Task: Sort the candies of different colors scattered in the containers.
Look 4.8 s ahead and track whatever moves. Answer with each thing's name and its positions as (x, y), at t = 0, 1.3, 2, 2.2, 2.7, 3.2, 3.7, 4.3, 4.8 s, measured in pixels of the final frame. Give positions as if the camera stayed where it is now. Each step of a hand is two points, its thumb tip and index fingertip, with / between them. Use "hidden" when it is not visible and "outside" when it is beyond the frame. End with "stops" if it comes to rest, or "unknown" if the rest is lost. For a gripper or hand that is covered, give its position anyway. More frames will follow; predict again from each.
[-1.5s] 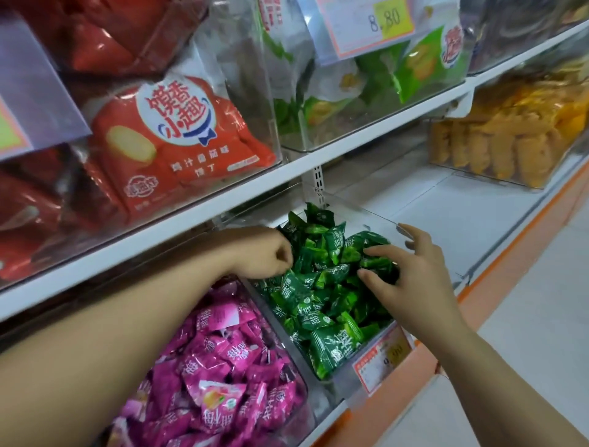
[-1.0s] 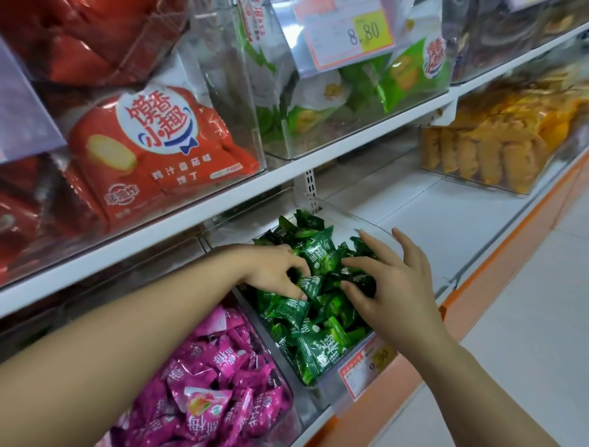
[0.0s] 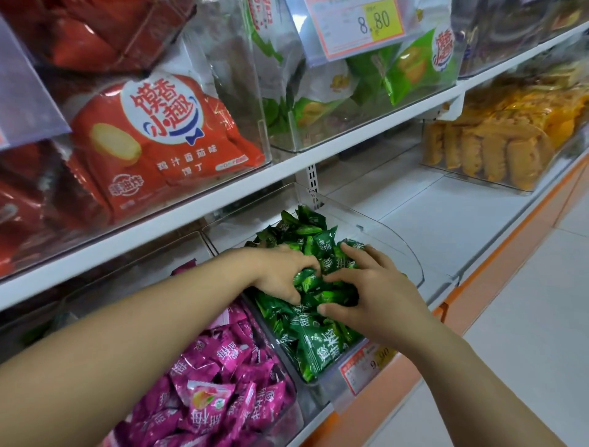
blue and green wrapped candy: hidden hidden hidden hidden hidden (299, 260) (193, 306) hidden hidden
left hand: (302, 299)/(322, 269) (291, 272)/(291, 273) (298, 289)/(305, 270) (311, 283)/(307, 267) (303, 279)/(308, 270) (298, 245)/(293, 251) (195, 312)/(186, 303) outside (23, 427)/(68, 374)
right hand: (311, 305)/(315, 269) (324, 299)/(326, 286) (320, 300)/(324, 287) (321, 300)/(323, 286) (321, 300)/(323, 286) (323, 298)/(323, 283) (255, 337)/(248, 315) (197, 395)/(212, 349) (245, 345)/(244, 326)

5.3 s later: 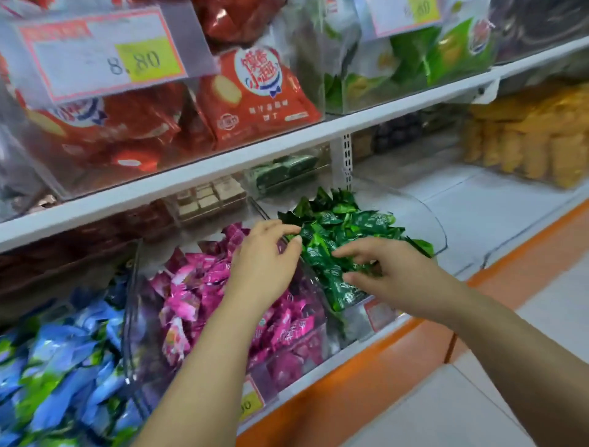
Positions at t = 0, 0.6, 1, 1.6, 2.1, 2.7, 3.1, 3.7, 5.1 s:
left hand: (300, 234)/(304, 225) (304, 239)/(308, 238) (302, 240)/(307, 240) (300, 241)/(306, 240) (301, 242)/(307, 241) (301, 240)/(307, 239) (300, 241)/(305, 241) (300, 241)/(306, 240) (342, 262)/(349, 259)
right hand: (338, 274)/(322, 249) (319, 264)/(309, 257) (325, 214)/(318, 206) (327, 272)/(302, 271) (327, 243)/(297, 229) (322, 250)/(308, 256) (329, 257)/(295, 241) (329, 240)/(300, 235) (414, 272)/(399, 268)

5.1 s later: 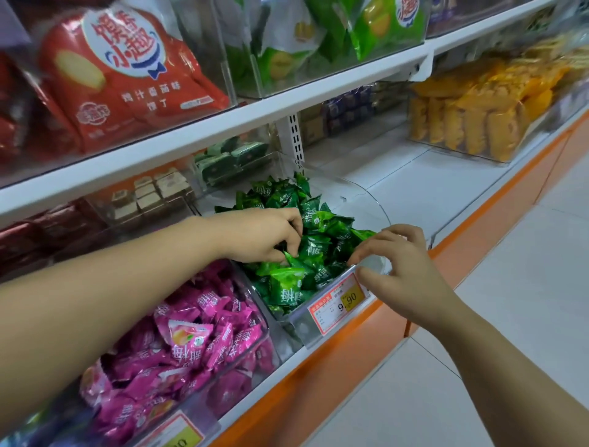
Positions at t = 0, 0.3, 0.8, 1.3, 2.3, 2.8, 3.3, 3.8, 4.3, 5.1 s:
blue and green wrapped candy: hidden hidden hidden hidden hidden hidden (285, 238) outside hidden hidden
left hand: (287, 261)/(295, 256) (251, 239)/(253, 232) (327, 296)/(344, 275) (289, 282)/(312, 281) (319, 290)/(340, 254) (325, 290)/(331, 284) (283, 227)/(273, 234) outside outside (285, 240)/(296, 223)
right hand: (358, 268)/(343, 265) (361, 267)/(345, 267) (358, 266)/(343, 264) (362, 269)/(345, 263) (341, 257)/(347, 265) (342, 256)/(349, 264) (336, 249)/(336, 258) (204, 321)/(221, 271) (194, 324)/(214, 280) (352, 247)/(350, 229)

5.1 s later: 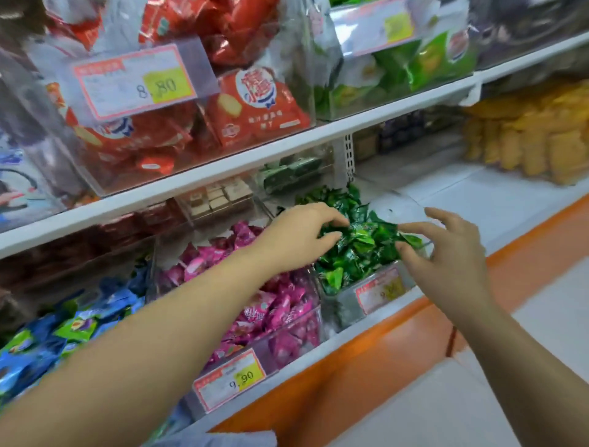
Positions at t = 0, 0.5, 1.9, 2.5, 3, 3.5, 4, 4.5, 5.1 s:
white and green wrapped candy: hidden hidden hidden hidden hidden (380, 255) (419, 223) (452, 244) (445, 254)
left hand: (342, 232)/(352, 220) (355, 273)/(369, 262) (343, 244)/(356, 232) (376, 267)/(379, 262) (375, 269)/(370, 259) (380, 244)/(382, 243) (412, 217)/(412, 218) (396, 276)/(417, 262) (367, 265)/(382, 261)
right hand: (399, 243)/(398, 229) (398, 242)/(400, 235) (404, 244)/(395, 234) (404, 245)/(395, 232) (404, 245)/(394, 234) (402, 240)/(397, 231) (412, 219)/(417, 192) (447, 232)/(444, 211) (439, 247)/(430, 227)

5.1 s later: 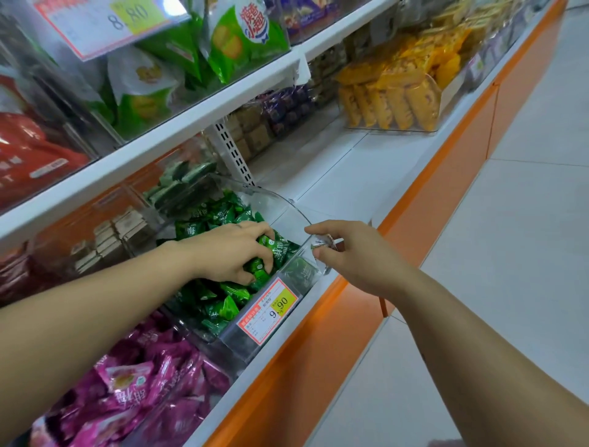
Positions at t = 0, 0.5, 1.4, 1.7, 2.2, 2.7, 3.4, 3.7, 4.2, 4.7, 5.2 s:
white and green wrapped candy: (322, 247) (288, 237) (282, 238) (282, 238) (283, 238) (284, 238) (205, 256) (110, 260) (118, 275) (111, 276) (112, 274)
left hand: (260, 279)/(275, 267) (225, 265)/(231, 259) (250, 305)/(269, 316) (247, 304)/(286, 294) (232, 273)/(262, 252) (226, 253)/(251, 228) (195, 251)/(207, 214) (111, 260)/(118, 228) (102, 266)/(112, 251) (101, 266)/(111, 251) (103, 266)/(111, 257)
right hand: (313, 243)/(302, 222) (280, 236)/(272, 212) (276, 240)/(264, 219) (279, 241)/(264, 221) (280, 241)/(266, 221) (280, 241)/(266, 221) (204, 260)/(195, 224) (186, 258)/(158, 225) (209, 315)/(187, 290) (241, 300)/(231, 278) (214, 278)/(200, 241)

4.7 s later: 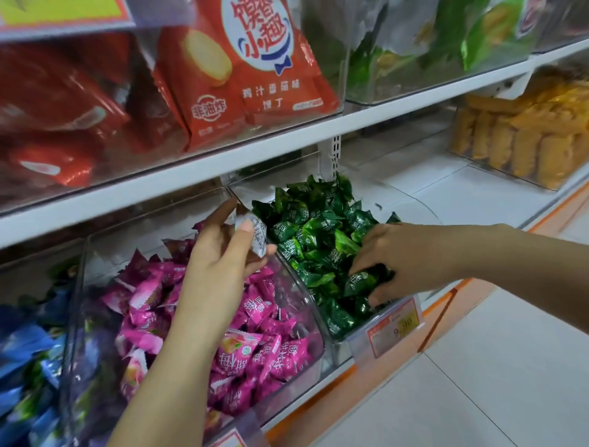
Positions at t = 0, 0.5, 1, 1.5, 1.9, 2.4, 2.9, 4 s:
left hand: (249, 218)/(257, 205) (250, 219)/(258, 212) (249, 218)/(257, 211) (252, 218)/(254, 201) (251, 217)/(259, 203) (250, 218)/(249, 195) (249, 220)/(250, 200) (251, 219)/(252, 200)
right hand: (359, 303)/(337, 271) (318, 264)/(304, 219) (337, 310)/(313, 286) (329, 218)/(337, 224) (316, 249)/(319, 232) (342, 275)/(326, 275) (322, 266)/(325, 263) (325, 196)/(313, 210)

